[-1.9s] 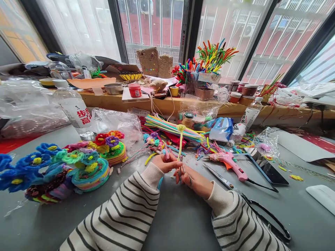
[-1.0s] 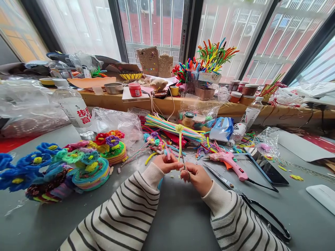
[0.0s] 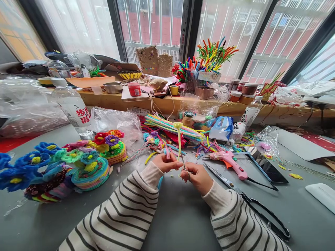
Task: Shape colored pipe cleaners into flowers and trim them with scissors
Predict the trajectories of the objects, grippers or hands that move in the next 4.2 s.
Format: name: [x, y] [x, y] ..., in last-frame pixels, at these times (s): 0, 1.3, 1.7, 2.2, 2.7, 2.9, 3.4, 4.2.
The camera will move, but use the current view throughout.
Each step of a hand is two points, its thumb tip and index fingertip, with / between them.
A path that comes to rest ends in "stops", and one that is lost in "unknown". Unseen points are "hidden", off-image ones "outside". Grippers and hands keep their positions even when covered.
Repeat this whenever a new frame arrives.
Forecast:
bunch of pipe cleaner flowers (yellow, pink, blue): [180, 148] [178, 148] [178, 150] [179, 148] [179, 150] [182, 152] stops
left hand: [184, 164]/[174, 166] [183, 159]/[178, 163] [181, 158]/[175, 162] [182, 160]/[175, 164] [180, 160]/[175, 164] [182, 163]/[176, 165] stops
right hand: [180, 172]/[187, 181] [178, 175]/[186, 185] [181, 174]/[181, 187] [182, 174]/[182, 186] [188, 173]/[179, 185] stops

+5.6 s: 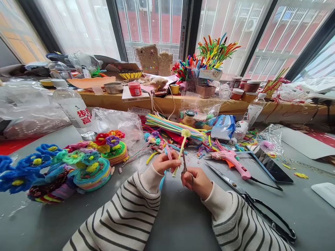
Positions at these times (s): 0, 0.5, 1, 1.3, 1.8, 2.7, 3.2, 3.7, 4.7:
left hand: [182, 162]/[177, 166] [182, 168]/[176, 170] [182, 162]/[177, 165] [182, 167]/[177, 169] [180, 164]/[175, 166] [187, 168]/[181, 170] [185, 160]/[179, 163] [185, 164]/[179, 166] [185, 164]/[178, 167]
right hand: [186, 173]/[185, 185] [185, 175]/[184, 185] [190, 172]/[184, 183] [188, 174]/[181, 186] [183, 173]/[188, 185] [185, 175]/[182, 182] [179, 177]/[184, 184] [184, 175]/[183, 185] [183, 174]/[187, 183]

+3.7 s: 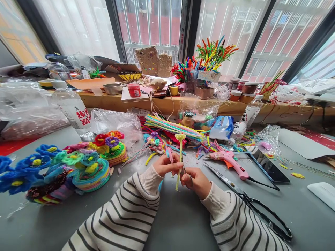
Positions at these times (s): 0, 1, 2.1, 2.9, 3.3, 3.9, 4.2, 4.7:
small metal scissors: [183, 169] [184, 168] [184, 167] [187, 165] [187, 168] [190, 162] [187, 168] [186, 167]
right hand: [183, 176]/[182, 186] [182, 174]/[186, 184] [191, 174]/[177, 186] [190, 171]/[181, 183] [187, 173]/[179, 184] [188, 168]/[187, 180] [190, 172]/[176, 183] [184, 172]/[184, 184]

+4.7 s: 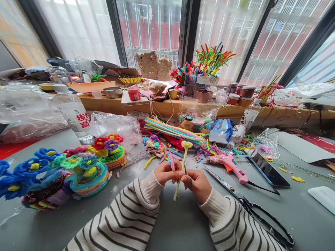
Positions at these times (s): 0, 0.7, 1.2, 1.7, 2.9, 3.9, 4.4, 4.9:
bunch of pipe cleaner flowers (yellow, pink, blue): [183, 165] [181, 164] [182, 164] [181, 166] [181, 163] [177, 160] [179, 161] [179, 162]
left hand: [185, 174]/[179, 175] [183, 172]/[177, 173] [182, 172]/[177, 174] [183, 175]/[178, 176] [183, 171]/[177, 173] [181, 166]/[175, 169] [181, 166]/[176, 170] [182, 168]/[176, 171]
right hand: [183, 176]/[184, 188] [184, 181]/[182, 190] [192, 178]/[177, 190] [183, 181]/[183, 190] [183, 178]/[184, 187] [177, 183]/[185, 191] [183, 182]/[178, 195] [179, 181]/[185, 191]

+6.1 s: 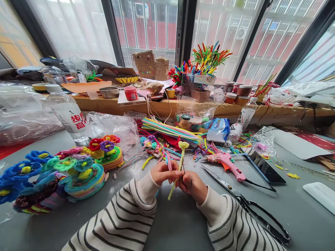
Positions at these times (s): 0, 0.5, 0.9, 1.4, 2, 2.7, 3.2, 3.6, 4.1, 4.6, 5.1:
bunch of pipe cleaner flowers (yellow, pink, blue): [180, 165] [181, 164] [175, 158] [173, 153] [166, 149] [166, 149] [161, 147] [163, 148] [162, 147] [162, 147] [166, 149]
small metal scissors: [184, 173] [184, 170] [187, 164] [185, 168] [174, 177] [173, 181] [176, 177] [173, 180] [174, 179] [177, 175] [176, 178]
left hand: [183, 173]/[177, 176] [183, 173]/[177, 176] [178, 164]/[174, 168] [176, 160]/[175, 162] [170, 153]/[168, 152] [170, 153]/[168, 151] [166, 150]/[163, 148] [168, 152]/[166, 150] [168, 152]/[166, 150] [168, 152]/[166, 152] [171, 154]/[170, 155]
right hand: [186, 174]/[176, 187] [181, 176]/[178, 186] [183, 171]/[182, 184] [174, 178]/[174, 184] [180, 187]/[171, 203] [177, 195]/[176, 209] [173, 188]/[183, 197] [179, 193]/[175, 205] [173, 190]/[177, 203] [180, 187]/[178, 202] [176, 191]/[179, 202]

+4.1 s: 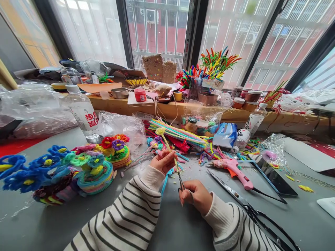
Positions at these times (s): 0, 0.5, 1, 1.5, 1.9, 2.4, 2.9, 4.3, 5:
bunch of pipe cleaner flowers (yellow, pink, blue): [170, 149] [170, 149] [173, 151] [170, 150] [170, 148] [172, 155] [174, 158] [169, 153] [173, 155]
small metal scissors: [181, 181] [183, 178] [182, 181] [183, 181] [192, 169] [190, 173] [180, 185] [183, 182] [181, 183]
right hand: [180, 192]/[183, 207] [187, 190]/[184, 205] [183, 194]/[184, 205] [180, 190]/[187, 203] [186, 178]/[186, 190] [181, 183]/[179, 193] [189, 201]/[178, 215] [181, 189]/[187, 203] [181, 195]/[185, 208]

